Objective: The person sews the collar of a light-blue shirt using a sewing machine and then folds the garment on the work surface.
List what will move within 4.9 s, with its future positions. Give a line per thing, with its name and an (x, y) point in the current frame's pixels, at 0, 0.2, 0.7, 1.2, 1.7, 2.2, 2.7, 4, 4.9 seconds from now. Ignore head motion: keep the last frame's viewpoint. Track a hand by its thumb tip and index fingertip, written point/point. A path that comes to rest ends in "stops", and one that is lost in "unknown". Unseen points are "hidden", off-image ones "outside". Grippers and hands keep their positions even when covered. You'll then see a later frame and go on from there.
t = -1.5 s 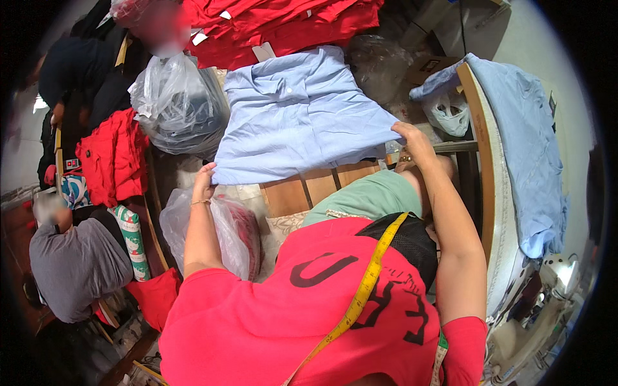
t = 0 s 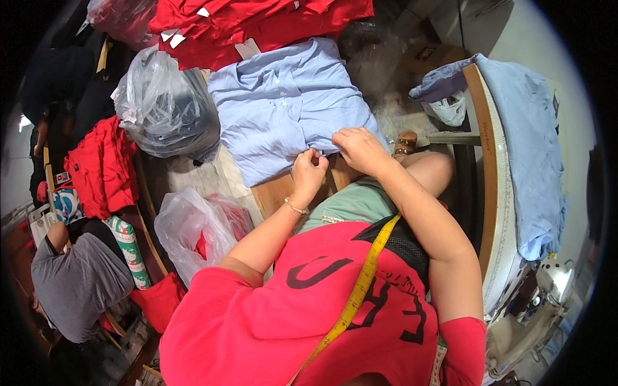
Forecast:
left hand: (324, 158)/(317, 158) (318, 164)/(315, 164) (318, 155)/(315, 156) (289, 158)/(288, 157) (308, 162)/(317, 163) (286, 148)/(283, 142) (298, 157)/(300, 155) (291, 190)/(285, 177) (275, 171)/(278, 156)
right hand: (343, 149)/(339, 143) (345, 143)/(341, 138) (343, 141)/(339, 135) (342, 140)/(334, 136) (344, 143)/(337, 140) (349, 157)/(340, 156) (349, 160)/(342, 159) (348, 165)/(344, 165) (376, 142)/(376, 139)

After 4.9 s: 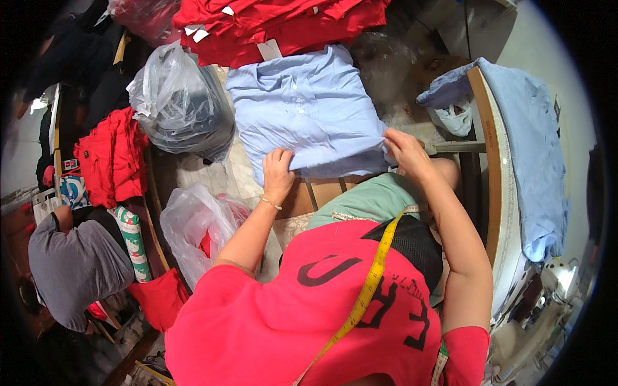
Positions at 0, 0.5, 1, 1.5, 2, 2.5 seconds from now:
light-blue button shirt: (305, 116) (307, 118) (339, 123) stops
light-blue button shirt: (530, 143) (530, 143) (530, 143) (536, 154) (533, 135) (473, 4)
left hand: (287, 169)/(291, 154) (322, 153)/(320, 136) (330, 86)/(328, 61) (508, 172)/(522, 161) (492, 16)/(502, 15) unknown
right hand: (386, 143)/(387, 140) (383, 177)/(377, 162) (445, 198)/(440, 182) (532, 239)/(536, 233) (561, 232)/(558, 226) unknown

